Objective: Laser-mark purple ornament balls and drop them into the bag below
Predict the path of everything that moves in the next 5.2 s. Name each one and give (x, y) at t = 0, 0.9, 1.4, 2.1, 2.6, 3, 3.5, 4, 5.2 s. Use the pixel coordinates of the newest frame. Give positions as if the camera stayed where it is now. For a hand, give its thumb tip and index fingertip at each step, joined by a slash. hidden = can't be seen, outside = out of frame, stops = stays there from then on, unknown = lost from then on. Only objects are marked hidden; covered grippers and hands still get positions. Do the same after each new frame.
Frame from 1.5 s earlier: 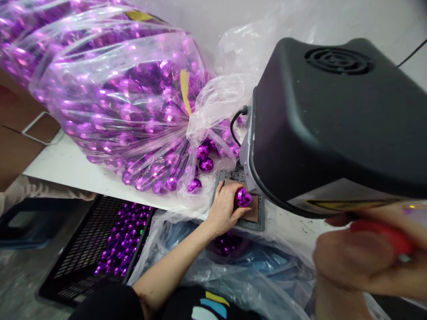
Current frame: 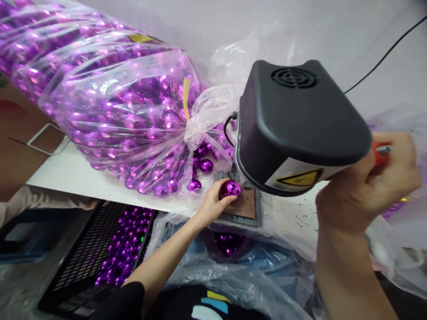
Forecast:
red-handled press lever: (379, 154) (379, 159) (341, 195) (310, 224) (363, 192) (366, 189) (370, 189) (377, 148) (371, 130)
purple ornament ball: (232, 189) (240, 194) (241, 194) (241, 195) (239, 201) (228, 216) hidden hidden hidden
purple ornament ball: (206, 165) (206, 165) (206, 165) (206, 165) (206, 165) (208, 168) (210, 172) (216, 191) (241, 193)
left hand: (236, 195)/(233, 183) (246, 199)/(243, 187) (247, 201)/(244, 187) (246, 200)/(243, 186) (243, 209)/(241, 193) (216, 171)/(221, 164) (207, 166)/(212, 162) (211, 182)/(221, 185) (245, 201)/(240, 185)
right hand: (366, 136)/(335, 144) (363, 151)/(336, 150) unknown

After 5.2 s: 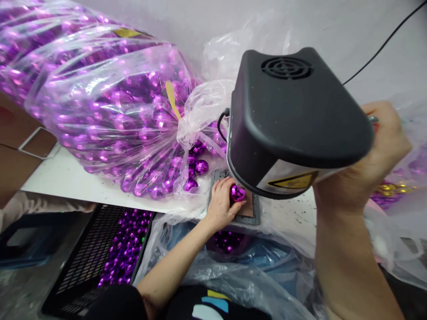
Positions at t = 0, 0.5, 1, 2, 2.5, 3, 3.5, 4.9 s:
red-handled press lever: (372, 124) (343, 182) (322, 226) (358, 192) (378, 161) (381, 144) (374, 123) (333, 221)
purple ornament ball: (238, 193) (238, 193) (238, 193) (238, 194) (229, 226) hidden hidden hidden
purple ornament ball: (202, 167) (202, 167) (202, 167) (202, 167) (202, 167) (213, 177) (224, 187) (238, 194)
left hand: (243, 200)/(237, 184) (242, 200)/(242, 185) (243, 202)/(242, 185) (242, 201)/(239, 185) (217, 190)/(219, 177) (210, 172)/(215, 167) (227, 187)/(225, 177) (241, 201)/(239, 184)

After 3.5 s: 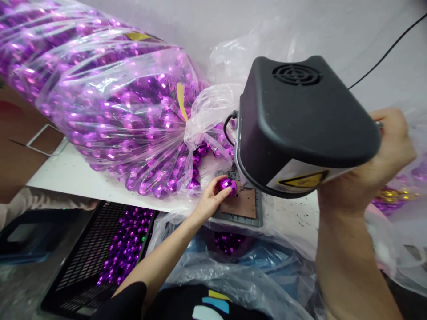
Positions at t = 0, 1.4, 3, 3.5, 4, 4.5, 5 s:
red-handled press lever: (380, 128) (338, 222) hidden (387, 166) (383, 146) (380, 128) (382, 126)
purple ornament ball: (228, 188) (241, 195) (236, 219) hidden hidden hidden hidden
purple ornament ball: (193, 187) (193, 187) hidden (200, 179) (220, 191) (238, 194) (242, 194)
left hand: (231, 188)/(228, 178) (244, 203)/(243, 185) (210, 199)/(215, 189) (209, 186)/(202, 170) (220, 190)/(219, 178) (242, 201)/(242, 186) (248, 201)/(245, 189)
right hand: (353, 116)/(336, 132) (306, 207)/(314, 202) (357, 170)/(330, 156) (373, 159)/(340, 149) (358, 114)/(334, 129) (353, 116)/(336, 130) (359, 114)/(334, 128)

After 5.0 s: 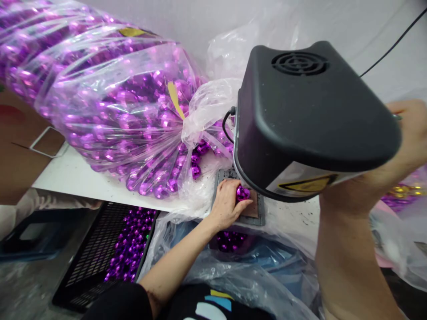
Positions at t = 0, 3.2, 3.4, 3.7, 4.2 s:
red-handled press lever: (397, 120) hidden hidden (399, 136) (391, 122)
purple ornament ball: (243, 193) (226, 239) hidden hidden hidden
purple ornament ball: hidden hidden hidden (206, 177) (223, 188)
left hand: (249, 200)/(246, 188) (202, 179)/(207, 173) (198, 174)/(199, 165) (211, 183)/(206, 166) (225, 188)/(225, 178)

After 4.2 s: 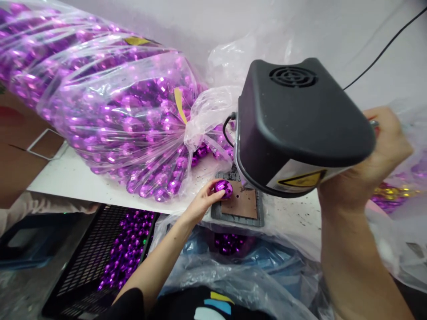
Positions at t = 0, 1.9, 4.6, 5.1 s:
red-handled press lever: (374, 127) (324, 226) hidden (376, 131)
purple ornament ball: (223, 189) (243, 196) hidden hidden
purple ornament ball: hidden hidden (213, 182) (225, 198)
left hand: (226, 189)/(225, 180) (249, 202)/(244, 186) (211, 184)/(214, 171) (228, 197)/(227, 185)
right hand: (349, 115)/(332, 131) (297, 211)/(301, 211) (362, 114)/(332, 124) (355, 114)/(334, 129)

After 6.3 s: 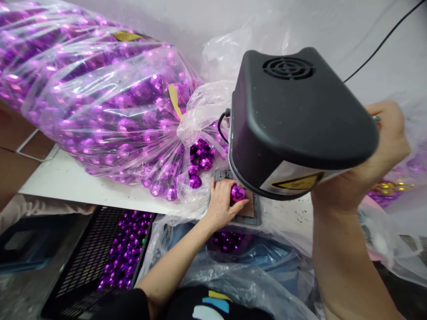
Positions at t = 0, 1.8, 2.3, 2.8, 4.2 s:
red-handled press lever: (375, 121) (301, 220) (367, 183) (373, 189) (371, 128)
purple ornament ball: (238, 193) (239, 193) (235, 201) hidden hidden
left hand: (244, 198)/(240, 189) (246, 201)/(240, 186) (242, 211)/(239, 190) (207, 166)/(210, 158) (233, 194)/(228, 178)
right hand: (348, 112)/(330, 124) (283, 212)/(292, 201) (358, 178)/(331, 168) (346, 170)/(320, 166) (342, 108)/(332, 128)

